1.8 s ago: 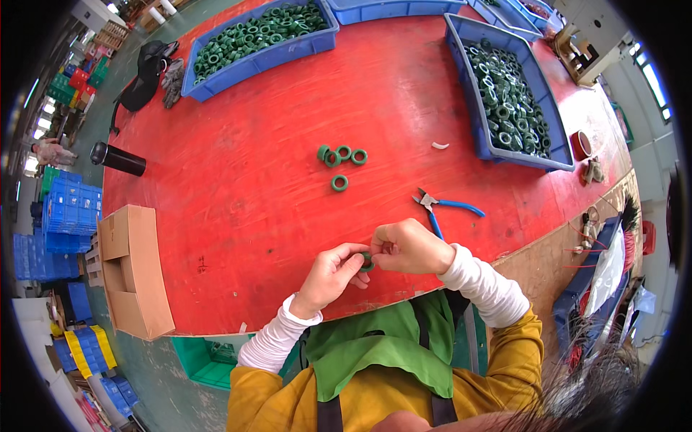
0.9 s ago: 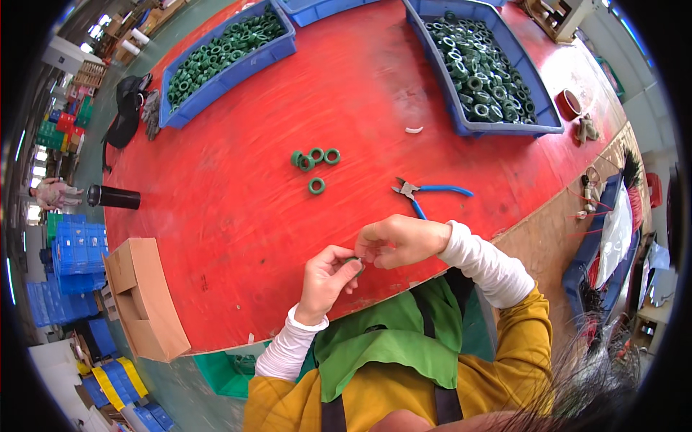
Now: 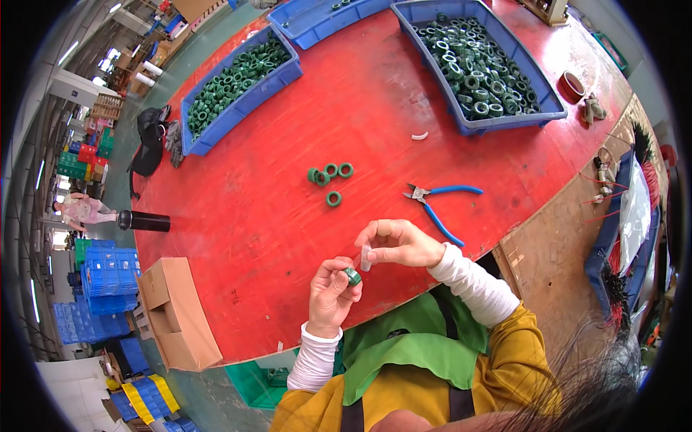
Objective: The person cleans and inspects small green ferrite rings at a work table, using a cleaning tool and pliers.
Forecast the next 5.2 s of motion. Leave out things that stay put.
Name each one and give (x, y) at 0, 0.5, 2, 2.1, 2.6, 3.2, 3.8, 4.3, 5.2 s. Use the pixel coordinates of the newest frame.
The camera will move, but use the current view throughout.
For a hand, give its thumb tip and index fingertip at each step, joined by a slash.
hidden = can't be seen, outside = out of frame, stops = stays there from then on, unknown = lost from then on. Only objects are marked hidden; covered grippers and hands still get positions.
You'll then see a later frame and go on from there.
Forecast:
green ferrite ring: (353, 276) (356, 270) (356, 249) (357, 250) (365, 258) (371, 269) (370, 259) (362, 250) (367, 246)
small roll of translucent white tape: (365, 257) (357, 259) (369, 273) (372, 270) (374, 237) (373, 250) (370, 266) (367, 260) (389, 261)
left hand: (342, 274)/(347, 267) (344, 269)/(347, 262) (345, 252)/(348, 246) (346, 253)/(349, 246) (359, 260)/(358, 253) (363, 271)/(366, 262) (360, 263)/(362, 253) (352, 254)/(354, 246) (357, 250)/(359, 244)
right hand: (373, 258)/(363, 249) (372, 273)/(360, 253) (368, 273)/(368, 267) (369, 271)/(371, 264) (375, 239)/(380, 231) (375, 258)/(371, 245) (380, 266)/(372, 248) (381, 264)/(377, 249) (382, 262)/(388, 253)

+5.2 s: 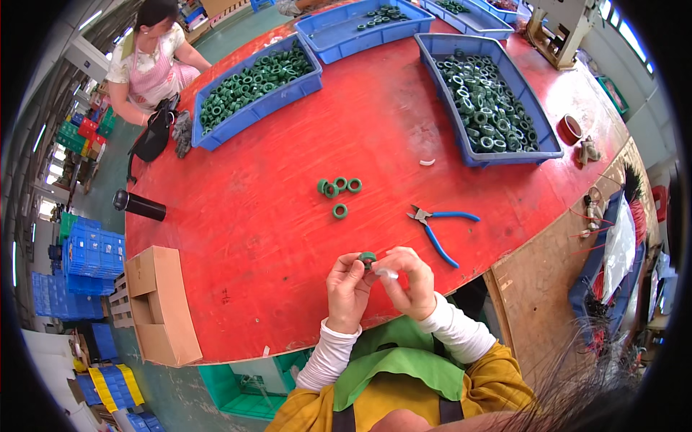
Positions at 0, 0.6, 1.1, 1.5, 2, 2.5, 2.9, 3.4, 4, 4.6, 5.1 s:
green ferrite ring: (368, 259) (376, 271) (380, 278) (380, 274) (377, 272) (374, 263) (369, 266) (368, 261) (376, 250) (382, 261) (381, 265)
small roll of translucent white tape: (389, 274) (389, 247) (385, 256) (380, 259) (376, 279) (373, 271) (374, 266) (380, 247) (390, 286) (415, 238) (414, 237)
left hand: (357, 262)/(359, 256) (367, 272)/(370, 263) (372, 278)/(374, 270) (369, 276)/(372, 268) (365, 273)/(370, 267) (363, 264)/(372, 254) (363, 261)/(370, 252) (359, 253)/(365, 249) (364, 253)/(368, 245) (372, 261)/(377, 253) (371, 264)/(377, 257)
right hand: (382, 275)/(390, 266) (391, 248)/(395, 240) (386, 267)/(382, 255) (384, 259)/(380, 249) (388, 279)/(381, 266) (390, 272)/(389, 257) (377, 275)/(377, 261) (378, 258)/(383, 246) (385, 289)/(390, 277) (408, 252)/(412, 239) (409, 247)/(411, 236)

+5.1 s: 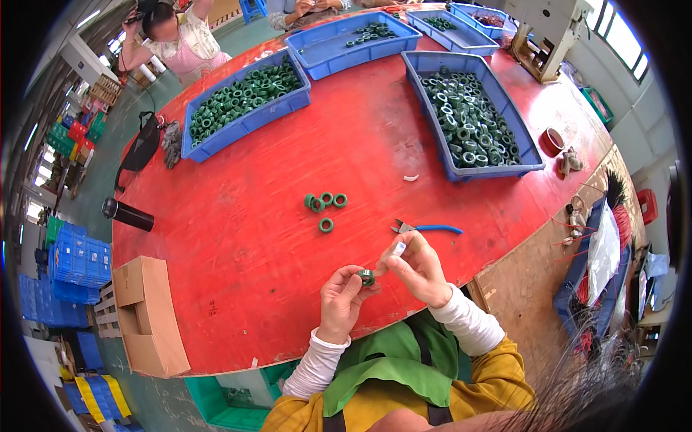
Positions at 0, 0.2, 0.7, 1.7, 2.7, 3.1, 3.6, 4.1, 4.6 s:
green ferrite ring: (367, 278) (368, 281) (372, 288) (367, 293) (356, 300) (361, 296) (353, 288) (353, 280) (353, 277)
small roll of translucent white tape: (398, 249) (397, 248) (380, 267) (371, 262) (369, 283) (366, 283) (360, 274) (362, 270) (347, 282)
left hand: (356, 277)/(363, 269) (359, 279)/(366, 273) (363, 285)/(370, 278) (361, 294)/(369, 287) (347, 294)/(357, 294) (350, 290)/(361, 289) (341, 283)/(355, 275) (359, 292)/(357, 266) (349, 282)/(352, 261)
right hand: (393, 259)/(396, 249) (389, 256)/(395, 243) (376, 271)/(383, 262) (370, 269)/(368, 258) (380, 288)/(366, 280) (373, 289)/(366, 280) (366, 277)/(363, 271) (370, 270)/(366, 258) (364, 284)/(361, 267)

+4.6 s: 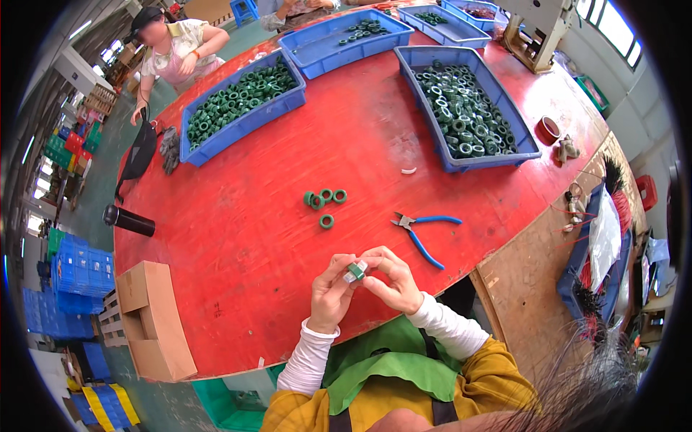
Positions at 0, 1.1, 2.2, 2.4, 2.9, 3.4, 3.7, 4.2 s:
small roll of translucent white tape: (350, 276) (364, 285) (366, 278) (365, 282) (370, 287) (379, 261) (379, 251) (371, 264)
left hand: (352, 276)/(354, 256) (351, 264)/(352, 254) (360, 274)/(363, 266) (357, 271)/(361, 264) (355, 265)/(358, 258) (359, 267)/(362, 259) (361, 271)/(364, 262) (360, 275)/(365, 266)
right hand: (367, 277)/(364, 261) (368, 282)/(366, 274) (374, 269)/(368, 265) (374, 272)/(371, 265) (373, 280)/(372, 274) (381, 260)/(384, 252) (380, 258)/(385, 246) (377, 270)/(379, 258)

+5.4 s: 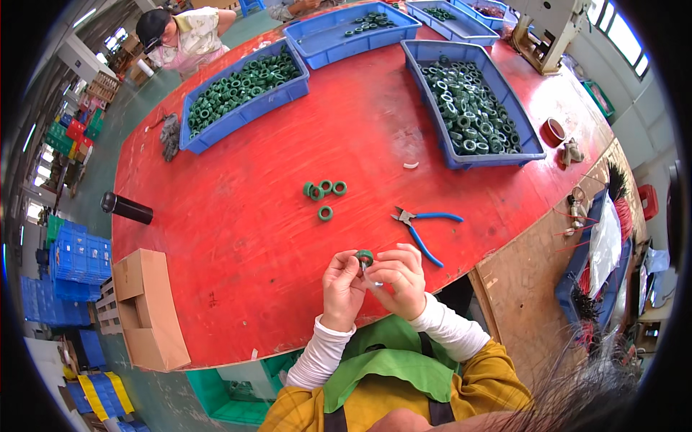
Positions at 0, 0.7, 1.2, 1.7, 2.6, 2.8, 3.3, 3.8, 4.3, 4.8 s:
green ferrite ring: (364, 258) (369, 271) (366, 269) (368, 268) (364, 256) (367, 262) (374, 277) (373, 281) (369, 277) (366, 270)
small roll of translucent white tape: (376, 284) (382, 246) (371, 266) (367, 279) (379, 282) (384, 282) (384, 254) (376, 261) (371, 266) (365, 279)
left hand: (351, 258)/(356, 253) (357, 270)/(364, 262) (356, 269)/(363, 261) (359, 268)/(365, 262) (353, 255)/(358, 251) (356, 259)/(360, 255) (364, 272)/(371, 267) (365, 277)/(371, 271) (359, 273)/(366, 269) (358, 267)/(363, 262)
right hand: (373, 280)/(377, 276) (379, 258)/(386, 241) (374, 271)/(371, 254) (378, 267)/(371, 255) (378, 279)/(380, 275) (382, 278)/(386, 270) (389, 252)/(396, 245) (378, 269)/(381, 258) (382, 276)/(377, 261) (379, 281)/(380, 264)

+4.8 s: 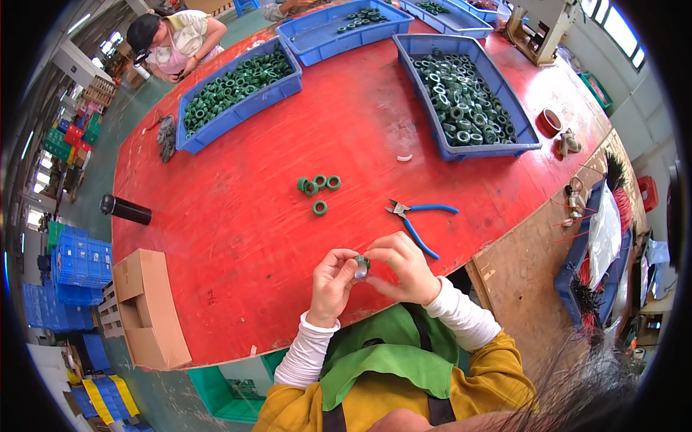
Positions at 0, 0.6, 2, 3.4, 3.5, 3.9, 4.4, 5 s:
small roll of translucent white tape: (360, 272) (377, 276) (381, 238) (365, 264) (366, 261) (363, 250) (367, 261) (354, 274)
right hand: (374, 274)/(375, 257) (368, 280)/(376, 266) (373, 243)/(381, 239) (374, 269)/(368, 259) (374, 267)/(368, 257) (369, 257)/(367, 245) (374, 269)/(372, 252) (375, 277)/(378, 265)

